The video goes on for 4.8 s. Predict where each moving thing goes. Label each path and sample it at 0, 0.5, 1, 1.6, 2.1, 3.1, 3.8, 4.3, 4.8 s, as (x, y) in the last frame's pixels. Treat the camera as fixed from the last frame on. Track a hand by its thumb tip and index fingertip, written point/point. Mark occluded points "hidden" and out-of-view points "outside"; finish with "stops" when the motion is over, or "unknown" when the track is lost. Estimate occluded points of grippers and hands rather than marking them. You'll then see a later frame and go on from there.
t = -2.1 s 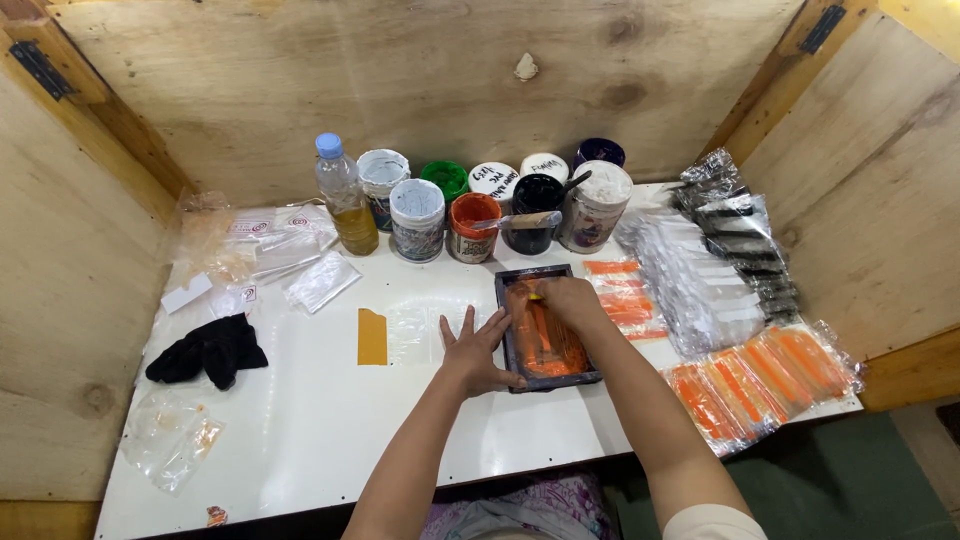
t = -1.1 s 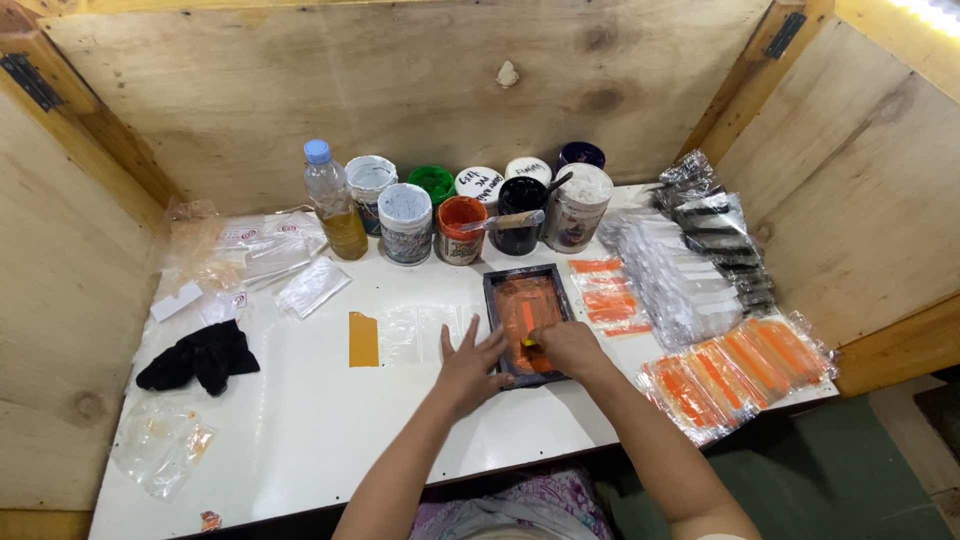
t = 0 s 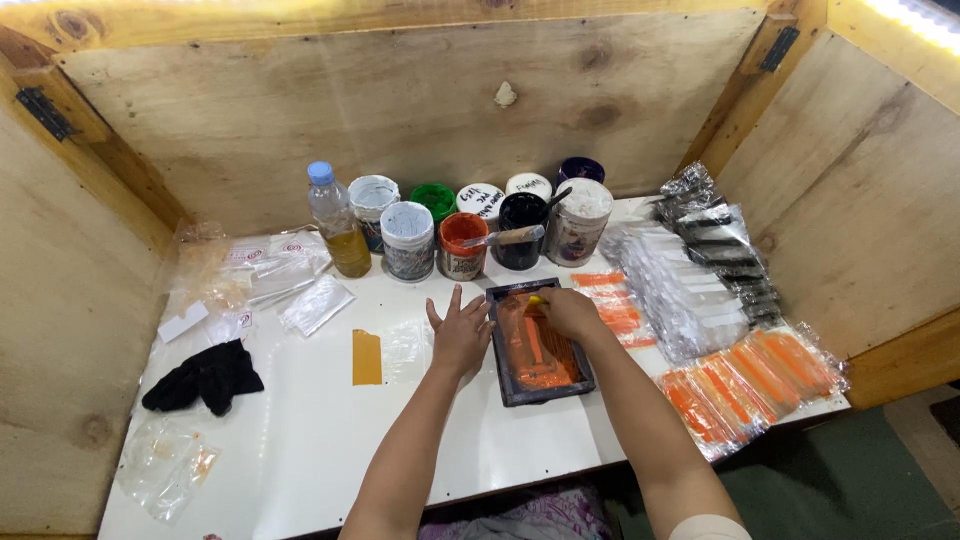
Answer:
small yellow squeegee: (535, 300) (526, 312) (532, 348) (537, 355) (532, 311) (531, 352) (534, 365) (534, 297) (522, 295)
left hand: (494, 322)/(490, 306) (500, 323)/(497, 307) (498, 323)/(495, 306) (505, 349)/(504, 333) (502, 350)/(502, 334) (499, 349)/(500, 333) (510, 383)/(507, 362) (504, 331)/(500, 310) (507, 346)/(498, 299)
right hand: (543, 306)/(535, 300) (537, 316)/(535, 313) (552, 359)/(541, 352) (555, 360)/(544, 358) (536, 321)/(528, 318) (550, 357)/(537, 350) (551, 369)/(540, 365) (538, 307)/(530, 299) (532, 298)/(524, 300)

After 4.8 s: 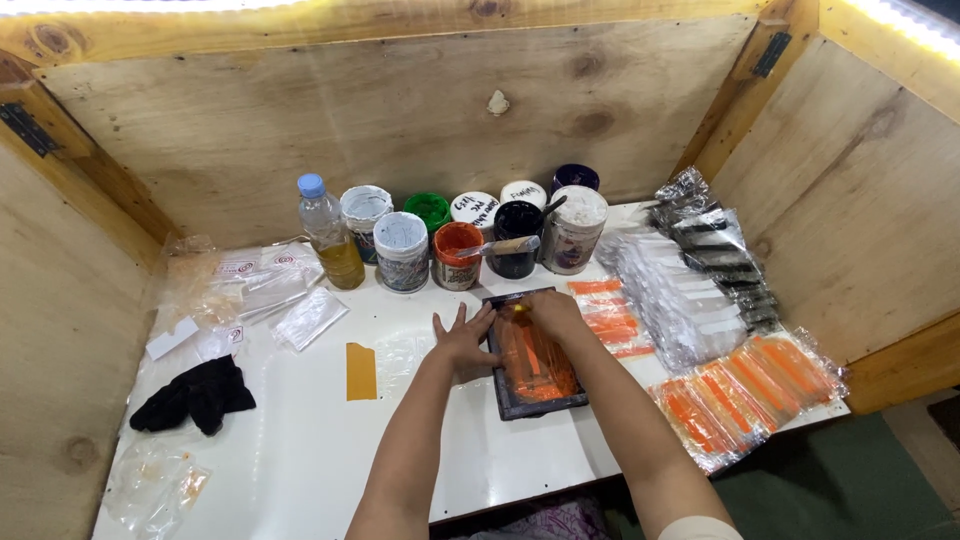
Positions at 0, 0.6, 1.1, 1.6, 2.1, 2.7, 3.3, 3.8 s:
small yellow squeegee: (519, 307) (523, 352) (526, 352) (532, 382) (526, 314) (521, 327) (528, 354) (535, 377)
left hand: (505, 360)/(494, 312) (506, 363)/(493, 311) (516, 396)/(505, 351) (516, 396)/(502, 352) (502, 347)/(488, 307) (498, 338)/(488, 310) (502, 350)/(495, 325) (518, 389)/(497, 345)
right hand: (529, 310)/(521, 312) (536, 369)/(531, 356) (539, 364)/(533, 358) (550, 387)/(540, 386) (531, 320)/(521, 317) (532, 338)/(531, 337) (544, 369)/(538, 360) (550, 381)/(537, 378)

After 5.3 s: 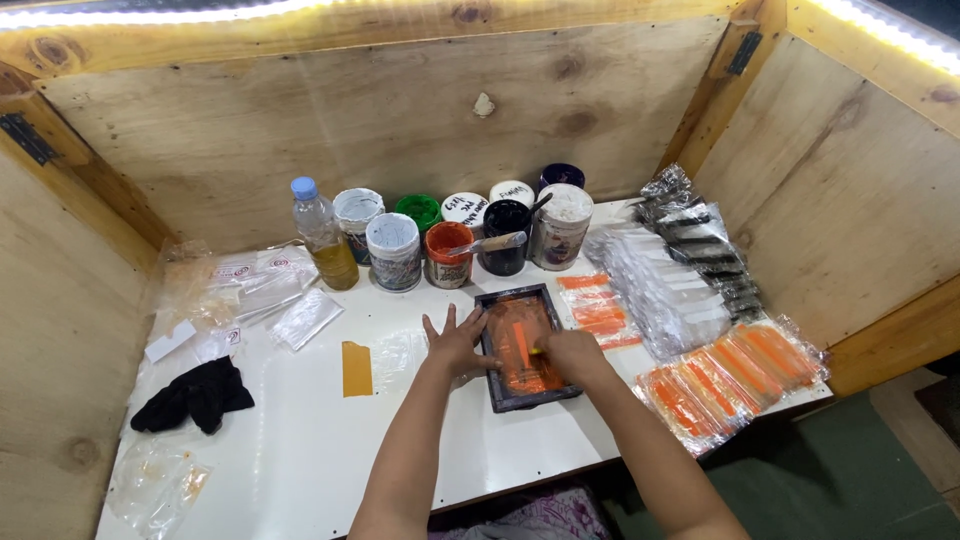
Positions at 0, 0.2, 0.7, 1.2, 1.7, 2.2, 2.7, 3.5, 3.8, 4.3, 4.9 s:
small yellow squeegee: (537, 349) (543, 351) (511, 309) (515, 346) (531, 345) (506, 307) (521, 347) (538, 308) (531, 305) (513, 315) (527, 369)
left hand: (507, 364)/(487, 314) (508, 361)/(487, 313) (494, 352)/(480, 310) (496, 348)/(481, 311) (497, 348)/(483, 311) (502, 384)/(482, 327) (507, 389)/(488, 334) (515, 381)/(493, 318) (506, 386)/(489, 322) stops
right hand: (552, 354)/(545, 354) (547, 358)/(546, 354) (520, 312)/(513, 316) (535, 351)/(524, 349) (538, 350)/(532, 348) (516, 318)/(505, 315) (539, 369)/(528, 355) (544, 315)/(539, 309) (537, 310)/(531, 304) (526, 335)/(518, 331) (546, 372)/(533, 368)

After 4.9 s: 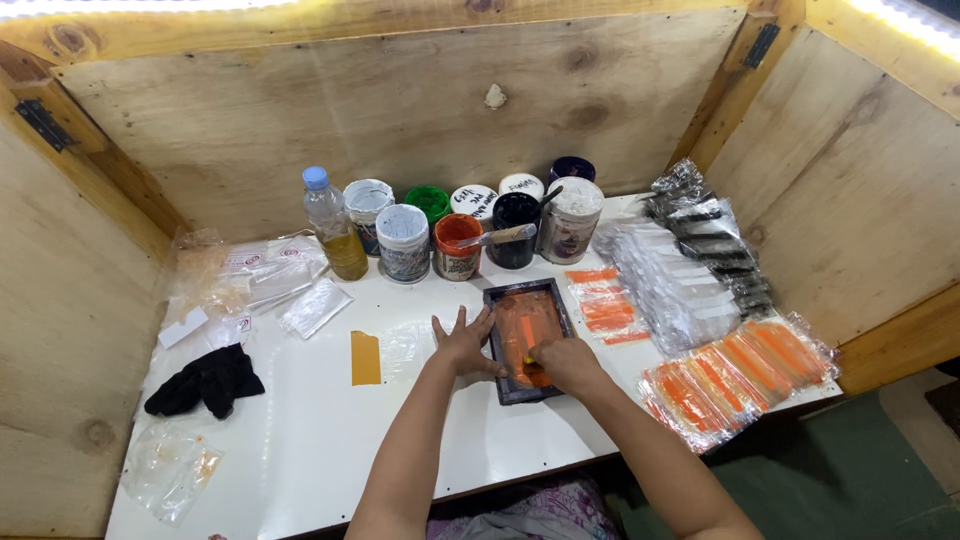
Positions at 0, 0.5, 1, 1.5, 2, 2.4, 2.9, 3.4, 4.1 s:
small yellow squeegee: (531, 360) (532, 300) (515, 298) (524, 337) (526, 342) (530, 360) (529, 296) (516, 303) (522, 339)
left hand: (510, 375)/(493, 313) (509, 344)/(491, 298) (504, 348)/(488, 298) (504, 347)/(489, 298) (519, 370)/(502, 330) (521, 375)/(502, 332) (494, 321)/(486, 296) (491, 319)/(485, 299) (507, 361)/(498, 327)
right hand: (550, 363)/(537, 359) (538, 308)/(532, 297) (530, 298)/(522, 304) (538, 356)/(530, 345) (545, 345)/(531, 343) (547, 362)/(534, 359) (534, 306)/(526, 297) (529, 310)/(522, 310) (534, 346)/(524, 340)

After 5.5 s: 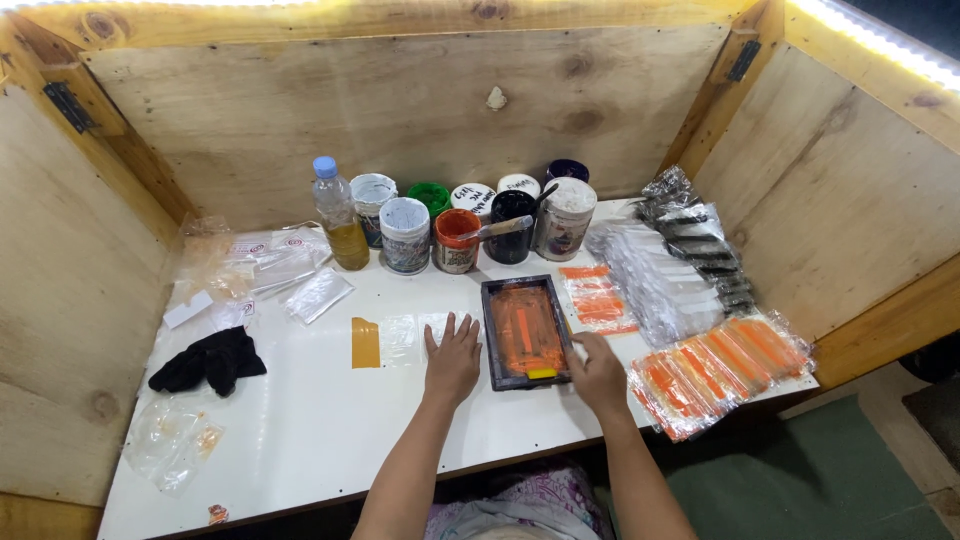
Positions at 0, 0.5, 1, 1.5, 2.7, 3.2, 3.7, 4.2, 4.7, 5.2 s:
dark-framed printing screen with orange ink: (528, 332) (529, 333) (530, 334) (532, 331) (581, 312) (581, 317) (579, 319) (579, 318) (590, 313) (591, 311)
small yellow squeegee: (542, 374) (542, 374) (550, 375) (553, 372) (598, 358) (598, 362) (596, 363) (597, 363) (607, 358) (608, 357)
clear plastic strip with orange print: (441, 336) (441, 336) (441, 336) (441, 336) (441, 336) (441, 336) (465, 328) (468, 316) (472, 325) (485, 371)
left hand: (478, 342)/(478, 324) (485, 346)/(480, 327) (487, 348)/(483, 329) (487, 348)/(483, 329) (496, 358)/(490, 331) (504, 360)/(507, 333) (468, 320)/(466, 306) (485, 318)/(477, 306) (497, 342)/(497, 338) (515, 378)/(509, 378)
right hand: (568, 355)/(566, 342) (566, 349)/(571, 343) (568, 349)/(570, 345) (568, 348)/(570, 345) (619, 335)/(619, 333) (619, 337)/(619, 336) (617, 339)/(617, 337) (620, 338)/(619, 337) (631, 336)/(633, 333) (634, 334)/(635, 331)

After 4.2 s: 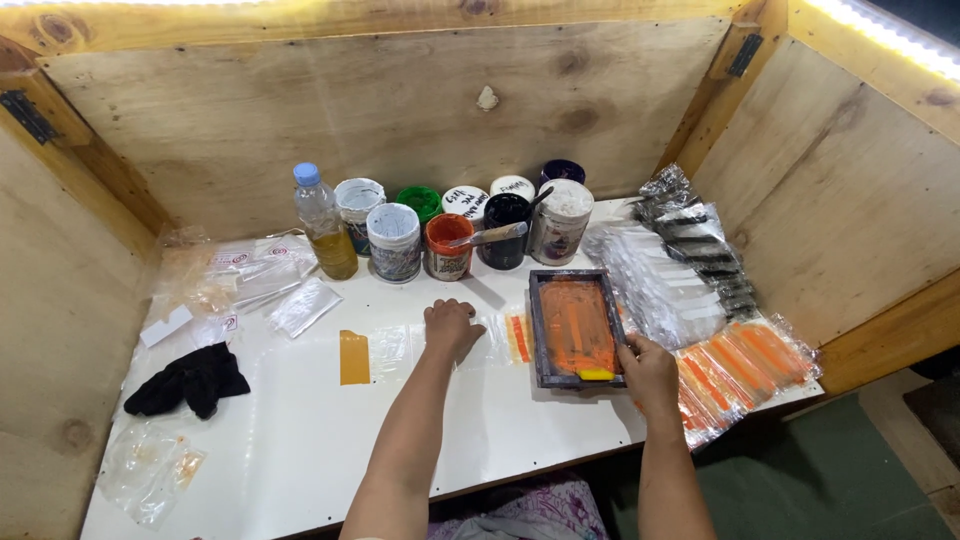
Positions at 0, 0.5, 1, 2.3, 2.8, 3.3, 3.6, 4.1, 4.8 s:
dark-framed printing screen with orange ink: (576, 327) (587, 321) (588, 319) (584, 320) (587, 318) (589, 317) (582, 323) (584, 318) (595, 319)
clear plastic strip with orange print: (458, 342) (461, 356) (474, 408) (434, 401) (467, 361) (472, 351) (475, 359) (471, 360) (452, 354)
left hand: (479, 328)/(471, 315) (491, 354)/(492, 349) (511, 392)/(505, 391) (438, 369)/(438, 367) (471, 329)/(466, 324) (495, 339)/(492, 337) (503, 357)/(501, 342) (449, 379)/(443, 357) (517, 374)/(502, 345)
right hand: (619, 349)/(618, 347) (630, 345)/(632, 341) (633, 343)/(634, 340) (628, 342)/(628, 337) (631, 340)/(630, 337) (634, 339)/(636, 335) (627, 343)/(626, 338) (630, 339)/(632, 333) (639, 342)/(641, 337)

